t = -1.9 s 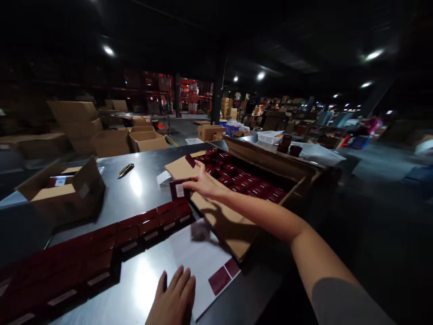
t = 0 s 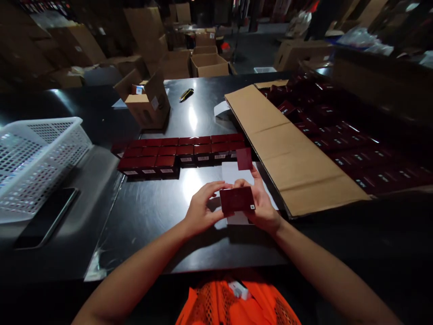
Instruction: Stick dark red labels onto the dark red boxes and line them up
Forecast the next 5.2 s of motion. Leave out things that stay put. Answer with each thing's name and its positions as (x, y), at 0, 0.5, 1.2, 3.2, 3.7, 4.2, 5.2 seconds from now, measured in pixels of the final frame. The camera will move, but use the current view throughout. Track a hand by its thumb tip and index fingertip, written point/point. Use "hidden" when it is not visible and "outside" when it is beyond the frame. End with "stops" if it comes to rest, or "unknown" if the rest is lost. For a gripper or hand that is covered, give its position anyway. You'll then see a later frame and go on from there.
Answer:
dark red box: (237, 200) (220, 191) (234, 204) hidden (235, 205) (231, 203) hidden
dark red label: (244, 159) (260, 172) (238, 204) hidden hidden hidden hidden
dark red label: (257, 218) (257, 218) (257, 218) (247, 223) (247, 231) (243, 226) (243, 140)
white label backing sheet: (244, 191) (244, 191) (244, 191) (244, 191) (259, 209) (253, 206) (241, 205)
left hand: (231, 210)/(228, 186) (221, 200)/(215, 183) (223, 205)/(228, 189) unknown
right hand: (242, 207)/(248, 165) (271, 177)/(275, 171) (243, 194)/(243, 195) (249, 231)/(248, 217) (250, 240)/(249, 222) (242, 235)/(248, 220) (218, 207)/(245, 147)

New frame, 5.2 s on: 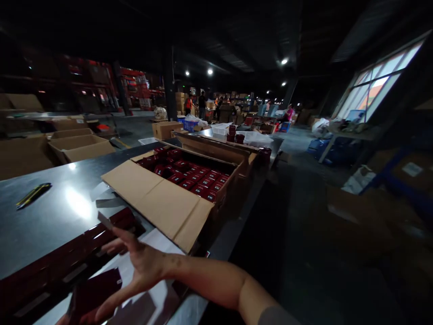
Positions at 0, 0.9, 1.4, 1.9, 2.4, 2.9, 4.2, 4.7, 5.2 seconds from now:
dark red box: hidden (86, 314) (106, 303) (102, 293) (114, 295) (112, 302) (114, 301) (112, 295) (108, 278)
dark red label: (106, 221) (91, 262) (117, 276) (103, 256) (122, 263) (110, 300) (116, 299) (113, 295) hidden
right hand: outside/(108, 228) (111, 314)/(111, 258) (119, 267)/(125, 262) (116, 301)/(119, 244) (122, 266)/(125, 251) (111, 283)/(120, 280) (117, 283)/(122, 280) (121, 263)/(127, 233) (114, 287)/(100, 268)

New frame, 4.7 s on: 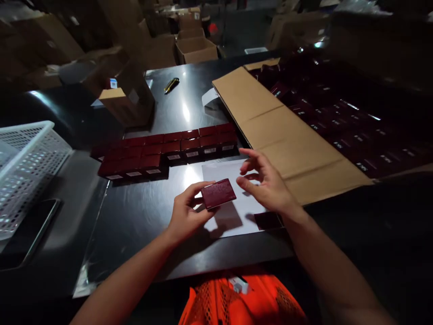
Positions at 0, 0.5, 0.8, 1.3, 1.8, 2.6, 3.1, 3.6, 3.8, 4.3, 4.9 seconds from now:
dark red box: (219, 194) (219, 180) (202, 166) (174, 160) stops
dark red box: hidden hidden hidden hidden hidden hidden hidden (301, 69) (237, 147) (222, 180) (216, 204)
dark red label: (265, 220) (265, 220) (265, 220) (265, 220) (265, 220) (256, 238) (339, 58) outside (297, 91) (247, 171) (251, 149)
left hand: (215, 207)/(213, 185) (214, 196)/(210, 174) (236, 228)/(230, 206) (235, 227)/(224, 211) (217, 226)/(226, 204) (234, 245)/(238, 217) (261, 238)/(242, 223) (250, 214)/(239, 198) (231, 196)/(208, 163) (221, 192)/(215, 172) (211, 202)/(234, 187)
right hand: (233, 178)/(238, 153) (224, 192)/(219, 171) (204, 174)/(197, 156) (174, 166)/(172, 146) (267, 240)/(258, 219) (262, 251)/(261, 229) (340, 117)/(365, 67) (295, 94)/(382, 20) (231, 161)/(293, 103) (259, 172)/(263, 163) (248, 236)/(234, 170)

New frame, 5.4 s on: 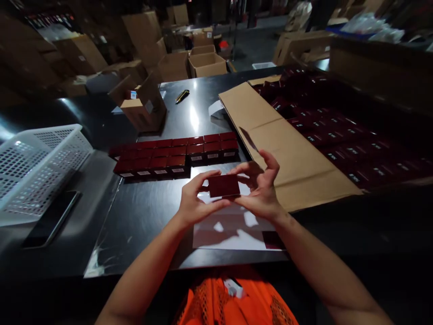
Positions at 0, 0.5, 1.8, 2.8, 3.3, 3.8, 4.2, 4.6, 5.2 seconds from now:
dark red box: (224, 186) (228, 190) (228, 192) (243, 206) (243, 206) (240, 201) (240, 189) (236, 193) (232, 189)
dark red label: (249, 138) (237, 193) (230, 194) (242, 206) (242, 204) (240, 200) hidden hidden hidden
dark red label: (273, 240) (273, 240) (273, 240) (272, 238) (273, 238) (295, 261) (257, 130) (252, 161) (257, 179)
left hand: (229, 207)/(217, 171) (229, 199)/(224, 179) (231, 201)/(227, 182) (248, 218)/(240, 198) (249, 217)/(238, 196) (245, 214)/(236, 193) (233, 203)/(223, 180) (236, 203)/(232, 182) (234, 202)/(221, 185)
right hand: (226, 196)/(259, 151) (240, 182)/(243, 183) (234, 183)/(236, 184) (280, 241)/(278, 227) (284, 240)/(279, 230) (320, 268)/(312, 269) (240, 200)/(266, 145) (255, 186)/(266, 167) (266, 173)/(266, 170)

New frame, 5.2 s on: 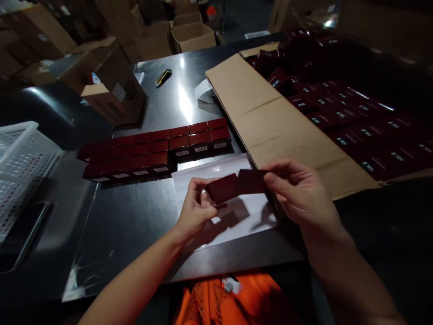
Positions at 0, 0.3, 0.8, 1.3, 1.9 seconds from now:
dark red box: (223, 190) (224, 198) (223, 199) (229, 199) (226, 176)
dark red label: (252, 181) (235, 199) (230, 200) (232, 201) (220, 183)
left hand: (226, 206)/(209, 186) (225, 207)/(220, 185) (228, 208)/(223, 187) (229, 208)/(223, 188) unknown
right hand: (263, 174)/(263, 169) (243, 193)/(244, 184) (237, 193)/(240, 186) (236, 193)/(238, 185) (232, 185)/(225, 162)

